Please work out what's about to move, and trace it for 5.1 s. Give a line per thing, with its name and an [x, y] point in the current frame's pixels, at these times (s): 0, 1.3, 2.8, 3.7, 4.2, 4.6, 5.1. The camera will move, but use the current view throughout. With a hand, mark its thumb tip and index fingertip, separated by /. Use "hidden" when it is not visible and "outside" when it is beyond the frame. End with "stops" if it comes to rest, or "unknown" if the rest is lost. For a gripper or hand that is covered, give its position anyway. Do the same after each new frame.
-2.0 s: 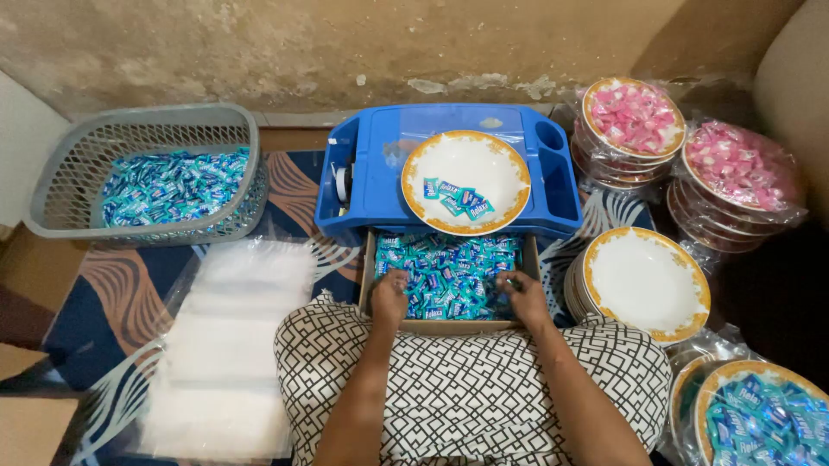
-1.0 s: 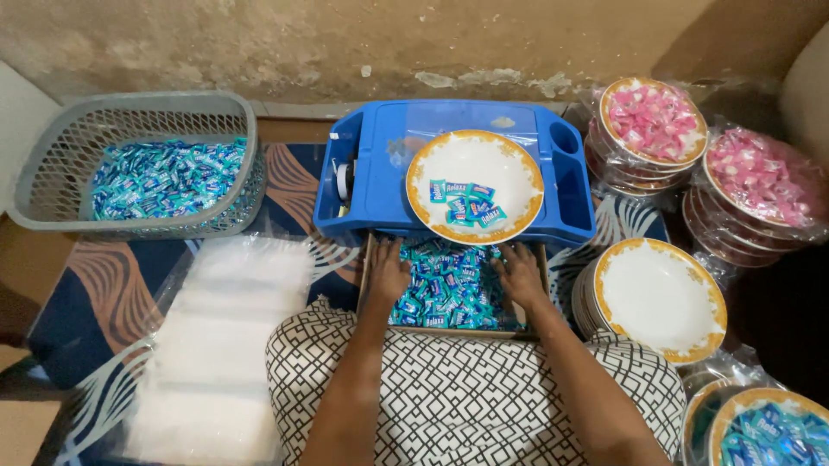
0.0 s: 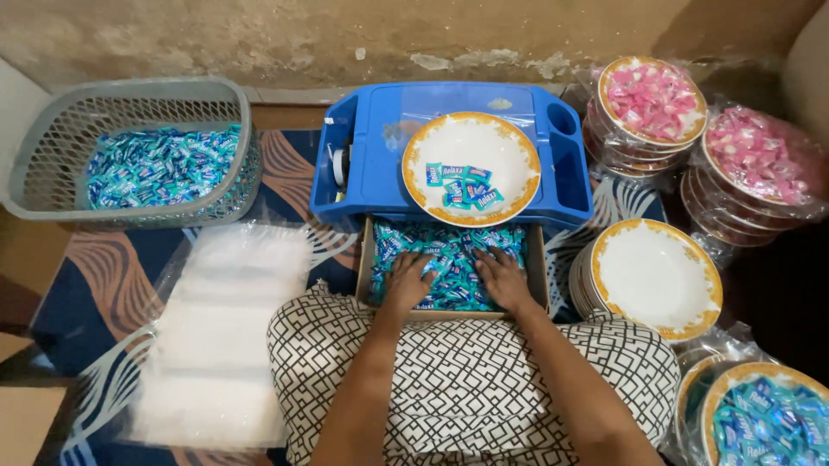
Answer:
blue wrapped candy: hidden hidden hidden [404, 286] [439, 215] hidden hidden
blue wrapped candy: hidden hidden hidden [530, 288] [481, 207] hidden hidden
left hand: [433, 272]/[434, 256] [403, 269]/[408, 251] [410, 280]/[403, 263] [406, 283]/[415, 280] [429, 225]/[445, 204] [408, 281]/[414, 269] [414, 291]/[415, 270]
right hand: [477, 264]/[472, 252] [521, 278]/[509, 265] [515, 286]/[505, 273] [520, 285]/[517, 271] [486, 213]/[475, 199] [457, 210]/[460, 199] [508, 235]/[492, 233]

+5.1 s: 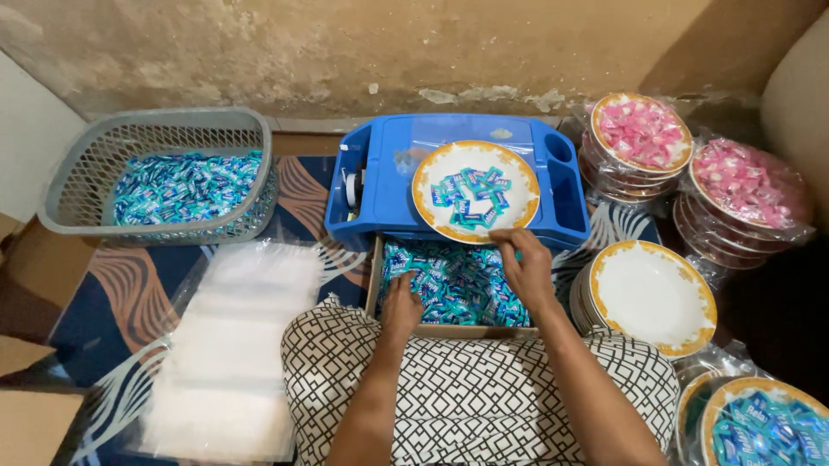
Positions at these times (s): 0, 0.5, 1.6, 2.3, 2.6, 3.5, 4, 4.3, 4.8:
blue wrapped candy: hidden [503, 307] [508, 239] hidden hidden hidden hidden hidden hidden
left hand: [416, 295]/[417, 276] [417, 299]/[423, 292] [444, 230]/[452, 221] [418, 306]/[426, 288] [410, 303]/[420, 294] [413, 252]/[422, 240] [408, 290]/[415, 280] [410, 291]/[410, 274] [411, 301]/[423, 293]
right hand: [502, 237]/[488, 235] [501, 313]/[496, 298] [518, 241]/[518, 233] [499, 311]/[493, 300] [505, 301]/[496, 287] [468, 220]/[460, 208] [467, 222]/[454, 216] [506, 237]/[493, 242] [502, 310]/[498, 303]

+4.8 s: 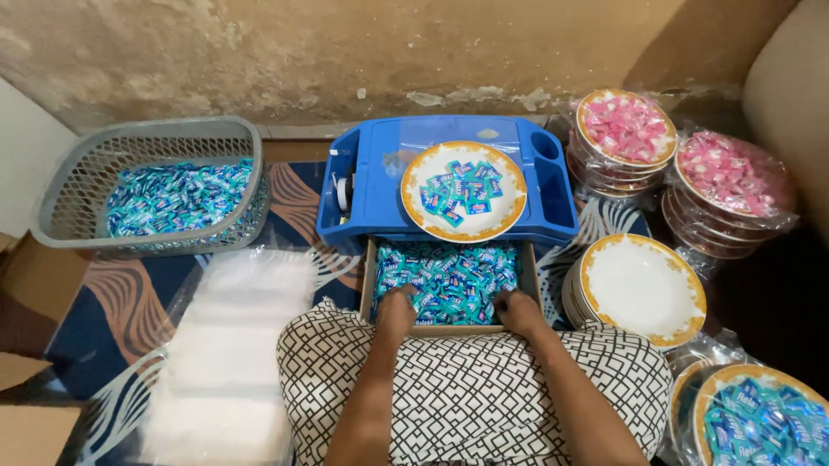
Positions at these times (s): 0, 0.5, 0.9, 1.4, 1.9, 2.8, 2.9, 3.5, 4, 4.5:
blue wrapped candy: [499, 302] [509, 274] [494, 221] hidden hidden hidden hidden hidden hidden hidden
blue wrapped candy: hidden hidden hidden [488, 305] [495, 292] [453, 214] hidden hidden hidden hidden
blue wrapped candy: hidden hidden hidden hidden hidden hidden hidden [493, 304] [506, 286] [503, 210]
left hand: [407, 303]/[418, 295] [404, 279]/[412, 270] [424, 226]/[436, 217] [414, 306]/[418, 288] [414, 294]/[416, 293] [409, 269]/[416, 260] [404, 284]/[412, 274] [414, 307]/[423, 296] [406, 291]/[411, 281] [418, 216]/[422, 200]
right hand: [497, 309]/[493, 302] [511, 280]/[507, 268] [510, 230]/[498, 213] [483, 311]/[480, 294] [500, 293]/[496, 281] [459, 223]/[451, 217] [467, 214]/[453, 210] [495, 316]/[491, 299] [508, 282]/[501, 273] [521, 210]/[513, 195]

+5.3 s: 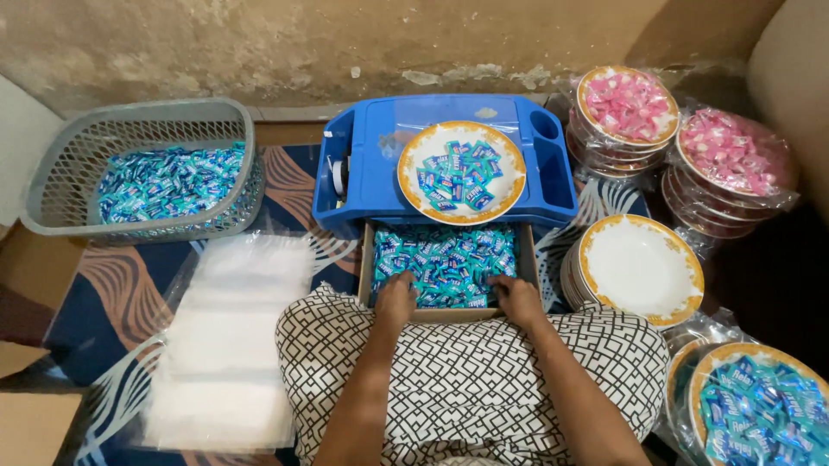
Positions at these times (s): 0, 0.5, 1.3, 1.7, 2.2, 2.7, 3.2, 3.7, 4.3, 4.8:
blue wrapped candy: hidden hidden hidden hidden hidden [496, 294] [513, 275] [495, 199] hidden hidden
left hand: [414, 292]/[415, 285] [402, 282]/[414, 277] [402, 243]/[414, 236] [401, 274]/[409, 271] [402, 281]/[406, 266] [409, 291]/[416, 290] [395, 278]/[407, 276] [430, 206]/[439, 197] [408, 297]/[410, 282] [400, 291]/[411, 278]
right hand: [494, 288]/[489, 282] [499, 274]/[500, 266] [461, 206]/[453, 200] [439, 209]/[438, 207] [502, 241]/[494, 247] [500, 298]/[489, 285] [512, 268]/[513, 262] [511, 203]/[512, 188] [490, 302]/[486, 283] [494, 278]/[494, 266]

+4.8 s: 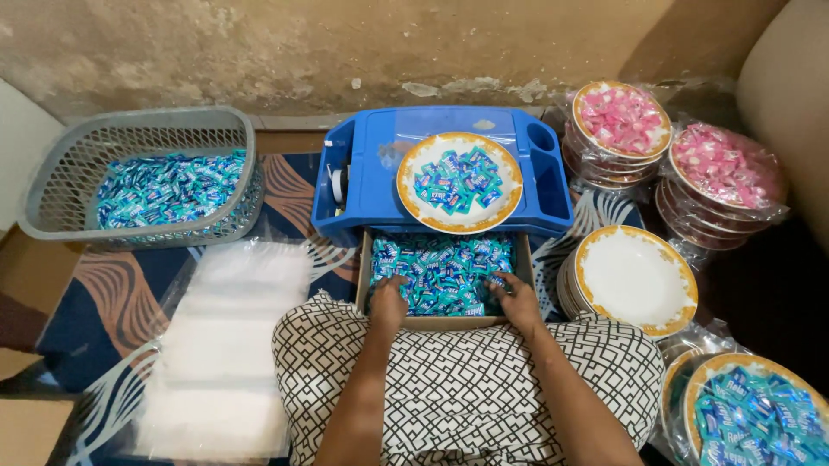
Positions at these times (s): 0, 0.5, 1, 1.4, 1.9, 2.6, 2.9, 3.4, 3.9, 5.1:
blue wrapped candy: [497, 283] [505, 277] [505, 221] hidden hidden hidden hidden hidden hidden hidden
blue wrapped candy: hidden hidden hidden hidden hidden hidden hidden hidden [491, 300] [498, 201]
left hand: [397, 296]/[408, 283] [412, 305]/[413, 290] [427, 215]/[442, 205] [406, 246]/[417, 239] [407, 289]/[407, 269] [401, 287]/[415, 273] [401, 284]/[413, 277] [435, 215]/[447, 195] [421, 315]/[419, 290] [433, 202]/[443, 181]
right hand: [490, 283]/[490, 272] [499, 281]/[499, 269] [507, 224]/[500, 209] [448, 213]/[445, 209] [500, 251]/[489, 257] [496, 283]/[492, 262] [503, 284]/[502, 263] [505, 213]/[499, 196] [488, 308]/[484, 293] [504, 207]/[499, 190]

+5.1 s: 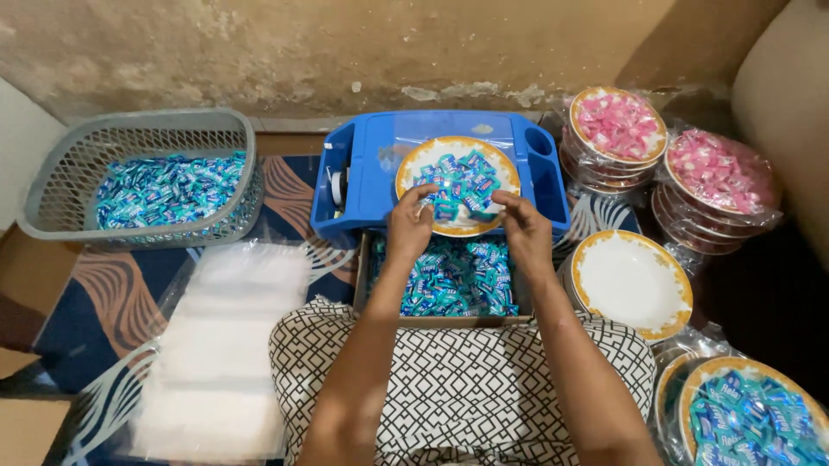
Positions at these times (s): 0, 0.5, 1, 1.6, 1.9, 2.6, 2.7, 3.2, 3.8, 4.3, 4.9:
blue wrapped candy: hidden [484, 298] [490, 287] [495, 214] hidden hidden hidden hidden hidden hidden hidden
blue wrapped candy: hidden hidden hidden hidden hidden hidden hidden [407, 292] [435, 198] hidden hidden
blue wrapped candy: hidden hidden hidden hidden hidden hidden hidden [488, 295] [481, 208] hidden hidden
blue wrapped candy: hidden hidden hidden hidden hidden hidden hidden hidden hidden [486, 293] [501, 277]
left hand: [430, 207]/[439, 187] [400, 302]/[399, 280] [396, 293]/[400, 274] [424, 213]/[434, 205] [402, 244]/[411, 234] [398, 292]/[402, 281] [400, 293]/[402, 279] [409, 298]/[410, 292] [434, 202]/[447, 179] [406, 301]/[402, 277] [394, 278]/[397, 278]
right hand: [500, 213]/[494, 196] [479, 308]/[473, 289] [487, 285]/[486, 277] [498, 214]/[496, 207] [466, 215]/[449, 201] [492, 229]/[477, 235] [490, 255]/[480, 256] [485, 299]/[478, 289] [497, 211]/[490, 190] [480, 302]/[480, 286] [497, 276]/[494, 266]

